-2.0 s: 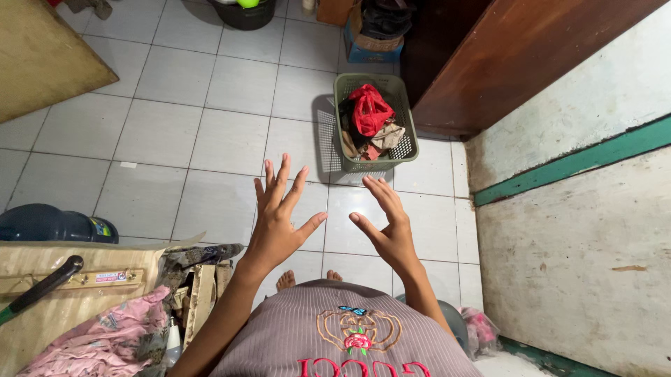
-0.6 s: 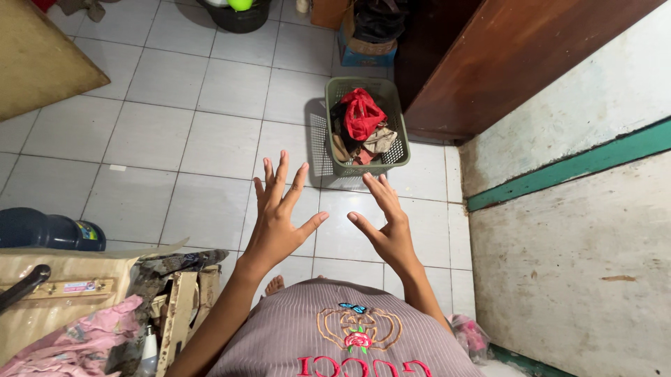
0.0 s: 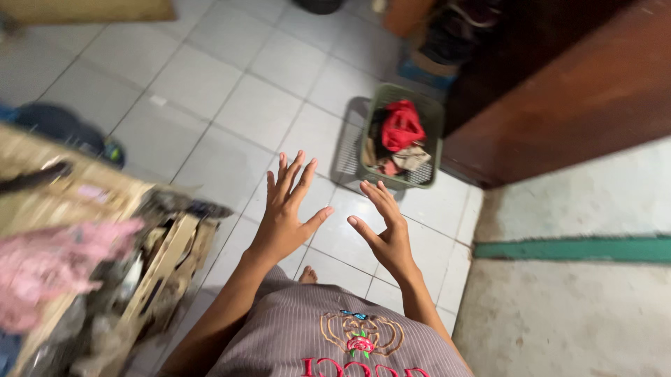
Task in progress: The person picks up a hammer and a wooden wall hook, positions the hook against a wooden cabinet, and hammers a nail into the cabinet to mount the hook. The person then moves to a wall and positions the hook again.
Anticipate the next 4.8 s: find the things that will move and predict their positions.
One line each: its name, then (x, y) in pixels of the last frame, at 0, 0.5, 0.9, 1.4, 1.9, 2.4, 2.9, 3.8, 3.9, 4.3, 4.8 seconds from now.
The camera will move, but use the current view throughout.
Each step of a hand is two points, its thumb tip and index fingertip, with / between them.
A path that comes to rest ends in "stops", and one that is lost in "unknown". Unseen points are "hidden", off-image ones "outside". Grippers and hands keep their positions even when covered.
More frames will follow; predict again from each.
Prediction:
claw hammer with green and black handle: (8, 187) (8, 187) (8, 187) (8, 187) (8, 187) (8, 187) (8, 187) (8, 187) (8, 187) (37, 201) (39, 192)
left hand: (331, 212)/(313, 161) (212, 248)/(178, 227) (95, 311)/(83, 294) (88, 277)/(92, 262) (123, 257)/(116, 244) (126, 252)/(123, 242) (126, 248)/(120, 246) (69, 238)/(76, 226) (73, 241)/(78, 229) (77, 250)/(87, 239) (71, 262)/(74, 256)
right hand: (349, 221)/(363, 186) (256, 231)/(248, 209) (145, 255)/(134, 250) (139, 248)/(126, 256) (137, 248)/(128, 242) (131, 248)/(123, 247) (108, 222)/(103, 216) (65, 227)/(60, 219) (72, 208)/(64, 194) (85, 195)/(75, 178) (94, 188)/(95, 176)

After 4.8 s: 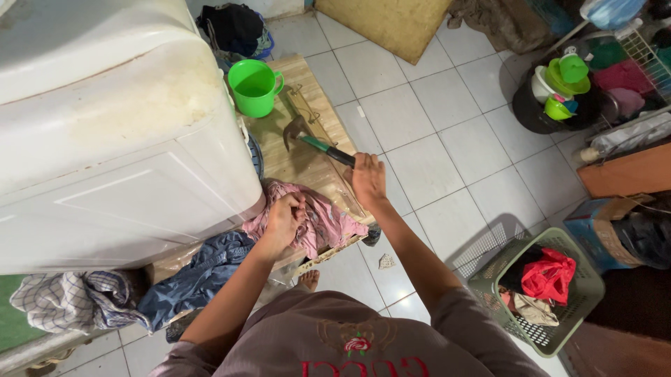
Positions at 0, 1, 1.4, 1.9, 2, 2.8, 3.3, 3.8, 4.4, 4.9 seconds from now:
claw hammer with green and black handle: (324, 148) (306, 195) (297, 203) (301, 199) (307, 199) (474, 286) outside outside outside outside
wooden rack with metal hooks: (319, 136) (319, 136) (331, 141) (360, 142) (374, 142) (565, 340) outside outside outside outside
left hand: (297, 202)/(301, 200) (328, 184)/(333, 186) (316, 186)/(317, 199) (323, 185)/(324, 206) (332, 185)/(333, 204) (525, 329)/(493, 320) outside outside outside outside
right hand: (349, 167)/(356, 160) (347, 175)/(366, 154) (348, 176)/(360, 164) (369, 185)/(383, 172) (380, 195)/(389, 192) (578, 352)/(567, 348) outside outside outside outside

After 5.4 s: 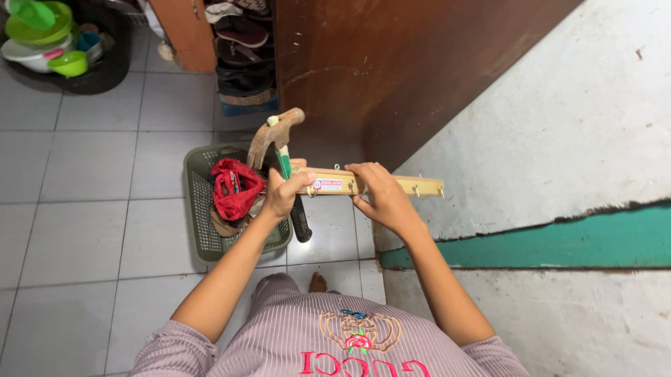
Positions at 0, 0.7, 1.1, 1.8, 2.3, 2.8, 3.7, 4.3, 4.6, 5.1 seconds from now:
claw hammer with green and black handle: (285, 171) (312, 160) (322, 153) (354, 164) (372, 167) (439, 139) outside outside outside outside
wooden rack with metal hooks: (367, 184) (333, 201) (341, 207) (370, 208) (335, 204) (391, 135) outside outside outside outside
left hand: (309, 175)/(296, 186) (315, 149)/(322, 175) (324, 149)/(329, 171) (323, 183)/(327, 196) (278, 182)/(288, 195) (282, 112)/(301, 130) outside outside outside outside
right hand: (354, 198)/(349, 164) (330, 222)/(325, 191) (333, 228)/(324, 207) (333, 209)/(340, 190) (358, 207)/(369, 176) (406, 173)/(422, 148) outside outside outside outside

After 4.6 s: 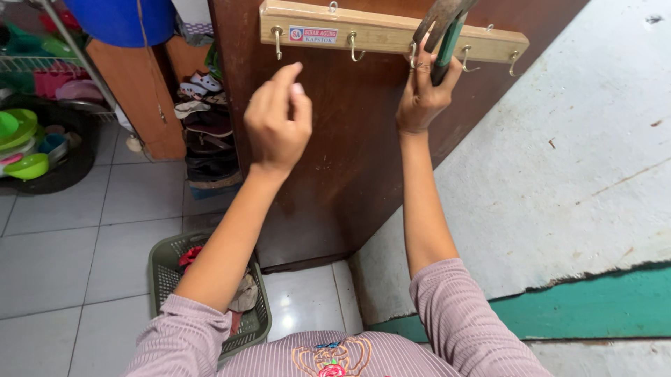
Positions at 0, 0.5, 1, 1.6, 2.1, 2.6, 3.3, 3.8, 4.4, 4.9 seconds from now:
claw hammer with green and black handle: (450, 37) (450, 39) (464, 40) (458, 40) (468, 33) (472, 23) (461, 19) (461, 22) stops
small metal nail: hidden hidden hidden hidden hidden hidden hidden (304, 201) (303, 179) (302, 152)
left hand: (296, 85)/(295, 66) (334, 51)/(329, 18) (336, 51)/(333, 20) (329, 53)/(303, 9) (327, 57)/(303, 10) (327, 53)/(305, 6) (319, 169)/(324, 166) (304, 187)/(310, 185) (289, 159)/(283, 175) (292, 145)/(311, 144)
right hand: (418, 58)/(424, 40) (419, 57)/(420, 45) (421, 61)/(426, 44) (422, 61)/(424, 45) (423, 74)/(426, 49) (417, 57)/(437, 23) (407, 65)/(424, 30) stops

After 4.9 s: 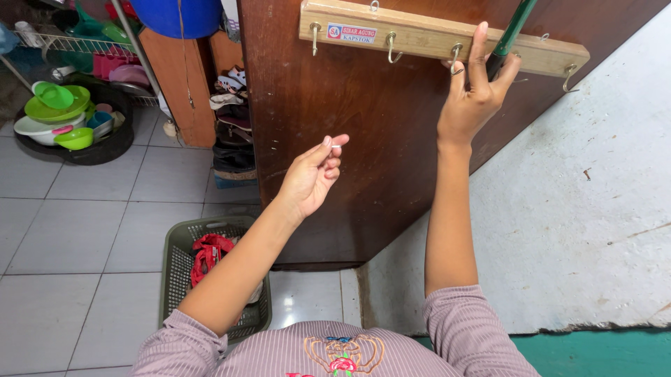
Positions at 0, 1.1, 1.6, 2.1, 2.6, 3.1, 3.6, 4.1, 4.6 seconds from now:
claw hammer with green and black handle: (517, 23) (528, 23) (527, 27) (527, 31) (527, 32) (528, 30) (529, 33) (511, 44) (496, 59)
wooden rack with metal hooks: (445, 40) (456, 40) (455, 41) (452, 44) (451, 45) (449, 44) (447, 47) (432, 59) (429, 63)
small metal nail: (335, 147) (385, 22) (381, 9) (379, 8) (380, 27) (381, 46) (382, 64) (408, 106) (363, 28)
left hand: (327, 139)/(344, 139) (396, 33)/(382, 24) (389, 13)/(374, 27) (385, 3)/(372, 31) (384, 3)/(373, 29) (385, 3)/(372, 23) (388, 72)/(374, 83) (416, 124)/(398, 114) (371, 37)/(356, 38)
right hand: (456, 64)/(479, 25) (463, 66)/(490, 27) (464, 67)/(488, 29) (462, 69)/(488, 32) (463, 69)/(487, 32) (461, 70)/(487, 33) (461, 74)/(484, 38) (445, 85)/(469, 48) (443, 83)/(463, 52)

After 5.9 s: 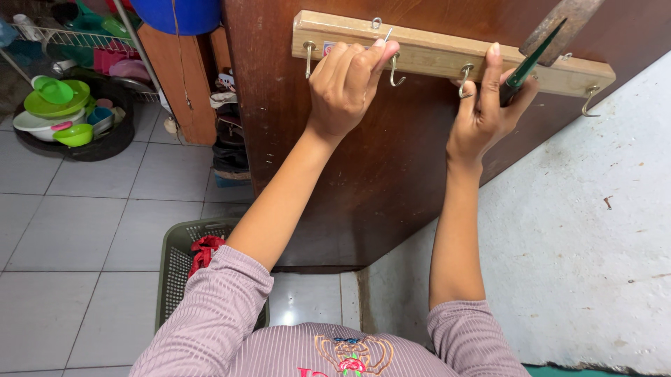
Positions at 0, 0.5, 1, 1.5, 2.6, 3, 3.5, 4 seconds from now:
small metal nail: (388, 35) (375, 30) (372, 24) hidden hidden (377, 9) (381, 26) (380, 28)
left hand: (397, 46)/(381, 45) (382, 40)/(372, 42) (379, 31)/(369, 41) (385, 18)/(373, 20) (353, 6)/(343, 15) (383, 17)/(364, 26) (378, 8)/(369, 12) (381, 8)/(368, 14)

